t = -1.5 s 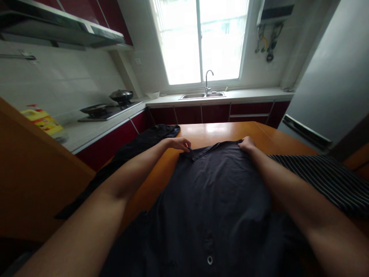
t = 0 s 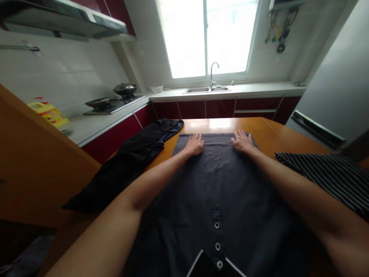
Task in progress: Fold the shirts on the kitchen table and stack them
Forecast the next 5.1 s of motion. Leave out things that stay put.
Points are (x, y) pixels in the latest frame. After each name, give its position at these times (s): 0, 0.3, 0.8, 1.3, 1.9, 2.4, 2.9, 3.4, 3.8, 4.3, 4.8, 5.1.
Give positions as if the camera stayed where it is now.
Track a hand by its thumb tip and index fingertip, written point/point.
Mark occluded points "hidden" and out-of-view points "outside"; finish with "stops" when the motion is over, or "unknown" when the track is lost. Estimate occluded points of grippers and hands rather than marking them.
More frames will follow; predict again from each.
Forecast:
dark gray polo shirt: (216, 191) (216, 191) (216, 191) (213, 192) (215, 192) (215, 194) (216, 200) (217, 198) (217, 202) (222, 217) (219, 203) (219, 203)
left hand: (204, 143)/(202, 137) (210, 144)/(208, 138) (212, 188)/(214, 173) outside outside outside outside outside outside outside (225, 201)/(223, 181) (226, 200)/(221, 178)
right hand: (231, 140)/(234, 134) (230, 143)/(232, 137) (224, 175)/(222, 160) (273, 198)/(266, 189) (313, 225)/(331, 236) (328, 219)/(321, 209) (327, 212)/(314, 191) (332, 213)/(319, 195) outside/(319, 268) outside (256, 210)/(257, 191) (246, 197)/(250, 181)

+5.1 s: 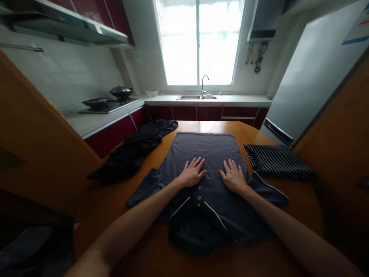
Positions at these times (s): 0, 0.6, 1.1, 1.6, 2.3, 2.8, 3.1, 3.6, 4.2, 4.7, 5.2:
left hand: (207, 171)/(204, 160) (193, 146)/(193, 142) (191, 143)/(191, 138) (144, 186)/(141, 180) (156, 173)/(156, 173) (162, 182)/(166, 172) (162, 186)/(162, 180) (143, 173)/(140, 173) (150, 224)/(158, 214) (155, 229)/(154, 236) (169, 230)/(170, 233)
right hand: (220, 171)/(224, 162) (221, 173)/(224, 164) (221, 173)/(224, 164) (221, 173)/(225, 164) (222, 173)/(225, 165) (222, 173)/(225, 165) (222, 173)/(225, 165) (222, 173)/(226, 165) (222, 173)/(225, 165) (218, 204)/(216, 206) (243, 241)/(242, 245)

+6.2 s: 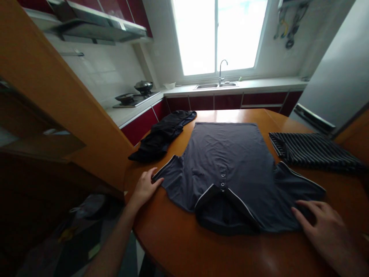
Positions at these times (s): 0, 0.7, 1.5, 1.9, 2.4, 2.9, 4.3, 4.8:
left hand: (162, 177)/(156, 169) (170, 192)/(173, 183) (197, 192)/(204, 184) (198, 205)/(202, 181) (194, 231)/(207, 192) (195, 228)/(194, 228) (184, 230)/(185, 231) (195, 196)/(204, 187)
right hand: (295, 209)/(297, 204) (310, 198)/(311, 189) (287, 188)/(283, 178) (254, 203)/(249, 184) (262, 220)/(251, 194) (276, 225)/(271, 228) (292, 247)/(288, 249) (267, 205)/(253, 196)

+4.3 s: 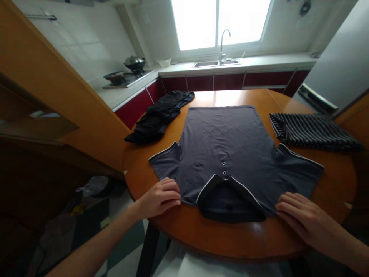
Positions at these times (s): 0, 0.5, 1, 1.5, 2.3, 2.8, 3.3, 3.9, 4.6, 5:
left hand: (182, 202)/(183, 203) (192, 173)/(201, 165) (207, 154)/(211, 143) (201, 117)/(199, 113) (219, 115)/(217, 110) (202, 113)/(198, 109) (210, 153)/(209, 141) (203, 157)/(206, 144) (171, 143)/(170, 140) (166, 155)/(163, 152)
right hand: (279, 213)/(275, 214) (260, 179)/(247, 172) (230, 154)/(227, 143) (238, 119)/(243, 114) (224, 112)/(227, 107) (233, 109)/(238, 103) (208, 136)/(207, 125) (208, 142)/(206, 136) stops

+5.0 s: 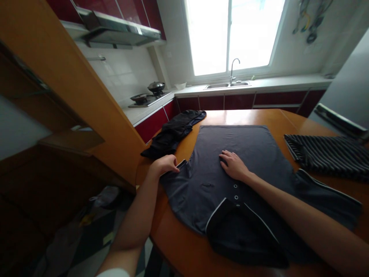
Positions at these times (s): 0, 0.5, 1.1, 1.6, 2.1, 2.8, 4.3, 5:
left hand: (178, 172)/(175, 169) (177, 172)/(176, 165) (196, 161)/(193, 167) (198, 160)/(199, 158) (199, 165)/(197, 165) (196, 166)/(192, 166) (204, 167)/(206, 160) (206, 166)/(206, 165)
right hand: (221, 162)/(219, 156) (221, 163)/(219, 156) (221, 162)/(219, 156) (220, 161)/(217, 158) (210, 201)/(207, 193) (211, 188)/(208, 190) (210, 183)/(208, 183) (214, 197)/(213, 196)

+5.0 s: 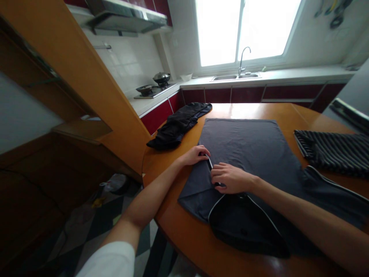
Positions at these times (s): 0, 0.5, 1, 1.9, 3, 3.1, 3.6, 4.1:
left hand: (209, 158)/(210, 157) (210, 156)/(206, 155) (210, 157)/(206, 156) (209, 156)/(212, 146) (199, 148)/(194, 155) (199, 148)/(194, 156) (201, 154)/(196, 156) (206, 151)/(212, 150)
right hand: (217, 188)/(216, 187) (215, 184)/(213, 187) (216, 179)/(215, 182) (213, 180)/(204, 173) unknown

